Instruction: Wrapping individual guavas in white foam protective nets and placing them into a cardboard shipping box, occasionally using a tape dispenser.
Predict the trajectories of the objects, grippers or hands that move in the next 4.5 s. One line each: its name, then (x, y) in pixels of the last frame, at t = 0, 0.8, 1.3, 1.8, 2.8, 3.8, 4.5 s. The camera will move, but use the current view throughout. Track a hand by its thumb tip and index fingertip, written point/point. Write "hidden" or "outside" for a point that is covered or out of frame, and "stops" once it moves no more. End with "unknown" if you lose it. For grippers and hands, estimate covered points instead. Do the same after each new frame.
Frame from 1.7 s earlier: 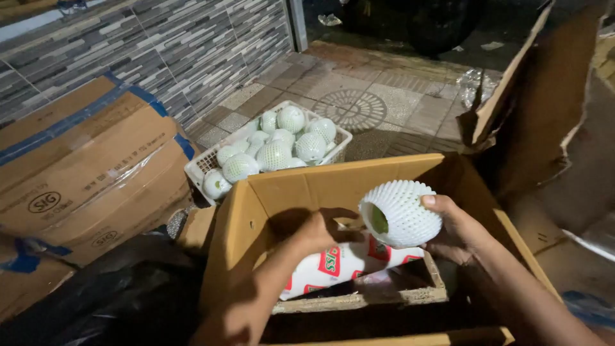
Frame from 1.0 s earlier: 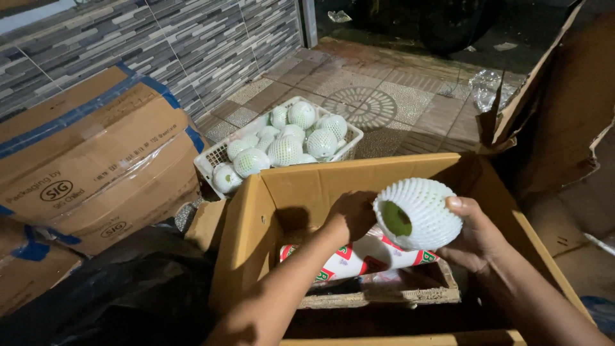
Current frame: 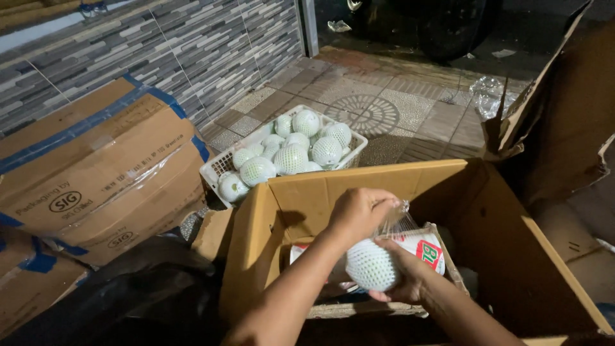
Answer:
guava in white foam net: (373, 264) (376, 241) (375, 241) (375, 241) (369, 239) (357, 228) (381, 247)
red and white cling film roll: (375, 257) (367, 262) (363, 258) (363, 258) (364, 243) (355, 224) (365, 254)
left hand: (396, 202)/(400, 202) (395, 268)/(393, 268) (422, 318)/(396, 291) (374, 219)/(370, 227) (373, 229)/(360, 235) (353, 213)/(337, 220) (372, 232)/(374, 243)
right hand: (373, 240)/(369, 251) (409, 216)/(384, 231) (385, 228)/(383, 226) (377, 239)/(368, 223) (372, 228)/(366, 231) (415, 276)/(414, 287) (423, 214)/(442, 227)

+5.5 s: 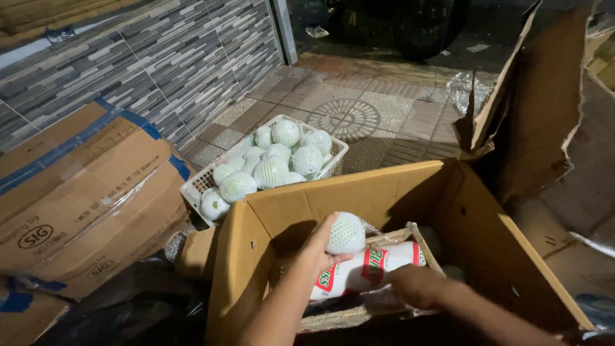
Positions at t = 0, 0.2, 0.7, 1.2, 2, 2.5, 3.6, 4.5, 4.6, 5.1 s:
guava in white foam net: (344, 235) (340, 227) (337, 233) (341, 233) (345, 234) (341, 230) (330, 224) (332, 210) (335, 214) (374, 190)
left hand: (337, 212)/(336, 223) (336, 203)/(332, 222) (334, 210)/(336, 228) (337, 210)/(337, 229) (342, 213)/(336, 230) (342, 207)/(332, 225) (324, 203)/(324, 221) (324, 189)/(328, 213) (328, 191)/(332, 211) (368, 163)/(363, 183)
right hand: (392, 293)/(375, 286) (359, 296)/(347, 282) (352, 287)/(331, 275) (332, 284)/(334, 279) (426, 252)/(431, 248) (436, 266)/(448, 258) (338, 265)/(338, 269) (328, 270)/(323, 271) (311, 266)/(309, 263) (329, 263)/(332, 265)

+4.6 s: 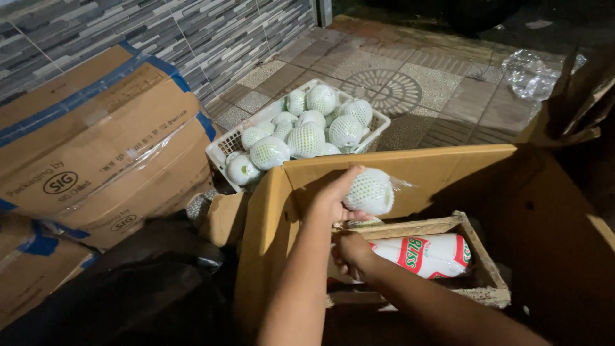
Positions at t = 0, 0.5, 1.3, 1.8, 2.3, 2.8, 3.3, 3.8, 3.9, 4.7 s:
guava in white foam net: (369, 192) (426, 171) (387, 222) (456, 237) (447, 261) (455, 270) (447, 290) (441, 288) (437, 290) (431, 293)
left hand: (365, 167)/(365, 189) (429, 140)/(409, 163) (376, 219)/(363, 204) (416, 237)/(401, 244) (382, 221)/(391, 223) (414, 271)/(412, 268) (437, 282)/(448, 231) (423, 250)/(426, 248) (421, 270)/(437, 234) (405, 238)/(407, 244)
right hand: (336, 243)/(334, 240) (355, 243)/(356, 244) (401, 266)/(397, 255) (500, 257)/(452, 227) (476, 326)/(468, 222) (433, 301)/(464, 226) (428, 325)/(438, 242) (411, 323)/(429, 240) (413, 328)/(428, 244) (418, 331)/(424, 246)

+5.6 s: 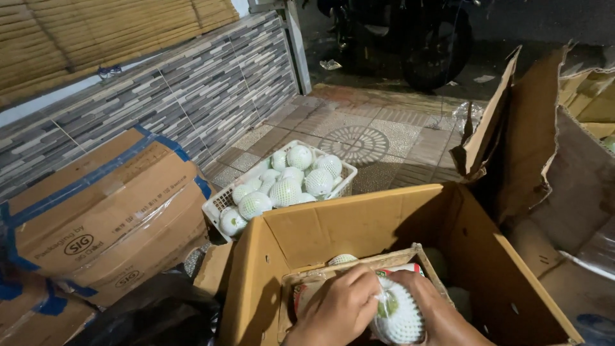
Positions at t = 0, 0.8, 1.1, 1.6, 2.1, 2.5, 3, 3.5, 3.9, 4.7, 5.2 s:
guava in white foam net: (396, 311) (412, 315) (407, 318) (410, 324) (419, 316) (416, 322) (416, 308) (408, 308) (411, 300) (407, 286) (404, 296)
left hand: (371, 294)/(367, 297) (368, 286)/(369, 289) (363, 301)/(388, 281) (381, 307)/(383, 304) (373, 302)/(387, 274) (384, 306)/(388, 307) (378, 262)/(377, 263) (369, 263)/(376, 265) (363, 261)/(378, 247) (353, 272)/(359, 243) (363, 294)/(362, 283)
right hand: (383, 340)/(385, 276) (439, 315)/(402, 285) (429, 329)/(397, 293) (428, 341)/(400, 292) (441, 320)/(402, 285) (438, 329)/(399, 291) (440, 302)/(405, 271) (427, 313)/(405, 274) (414, 337)/(424, 269) (394, 322)/(423, 251) (394, 331)/(412, 259)

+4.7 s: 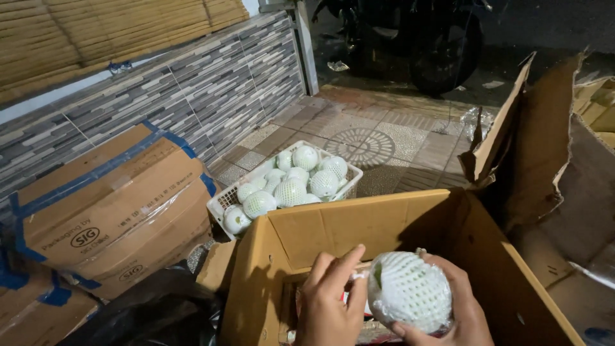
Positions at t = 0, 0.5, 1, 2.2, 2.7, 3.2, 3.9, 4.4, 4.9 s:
guava in white foam net: (409, 292) (406, 302) (410, 308) (385, 303) (415, 312) (392, 308) (391, 264) (391, 265) (390, 253)
left hand: (355, 275)/(362, 246) (364, 298)/(364, 287) (371, 280)/(373, 276) (349, 265)/(357, 263) (373, 285)/(382, 286) (358, 279)/(362, 277) (366, 271)/(366, 267) (380, 272)/(378, 241) (345, 248)/(407, 251)
right hand: (395, 327)/(426, 257) (394, 337)/(415, 265) (458, 268)/(383, 285) (461, 283)/(443, 262) (445, 273)/(422, 272) (419, 330)/(402, 271) (376, 303)/(419, 247) (385, 306)/(420, 242) (404, 289)/(397, 251)

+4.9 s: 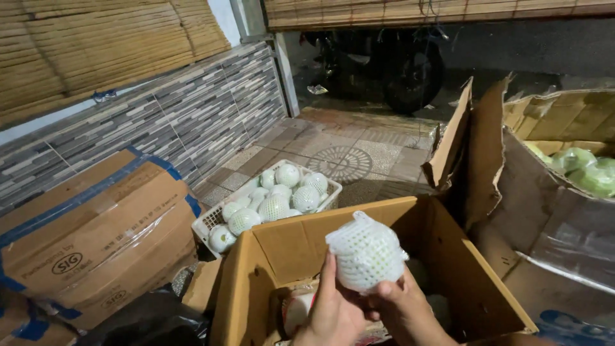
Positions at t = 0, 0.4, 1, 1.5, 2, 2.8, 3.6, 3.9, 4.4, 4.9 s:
guava in white foam net: (366, 255) (378, 266) (363, 282) (360, 283) (362, 287) (358, 291) (354, 299) (371, 287) (378, 282) (387, 275)
left hand: (325, 251)/(381, 251) (325, 257)/(327, 247) (343, 267)/(339, 271) (325, 269)/(335, 263) (357, 287)/(349, 268) (333, 287)/(342, 253) (336, 254)/(337, 257) (335, 280)/(337, 275) (342, 275)/(345, 279) (350, 270)/(355, 271)
right hand: (380, 285)/(374, 254) (372, 298)/(394, 235) (354, 311)/(366, 252) (360, 314)/(369, 252) (360, 315)/(368, 254) (358, 318)/(365, 260) (358, 323)/(357, 270) (392, 304)/(373, 261) (405, 291)/(365, 249) (411, 275)/(378, 250)

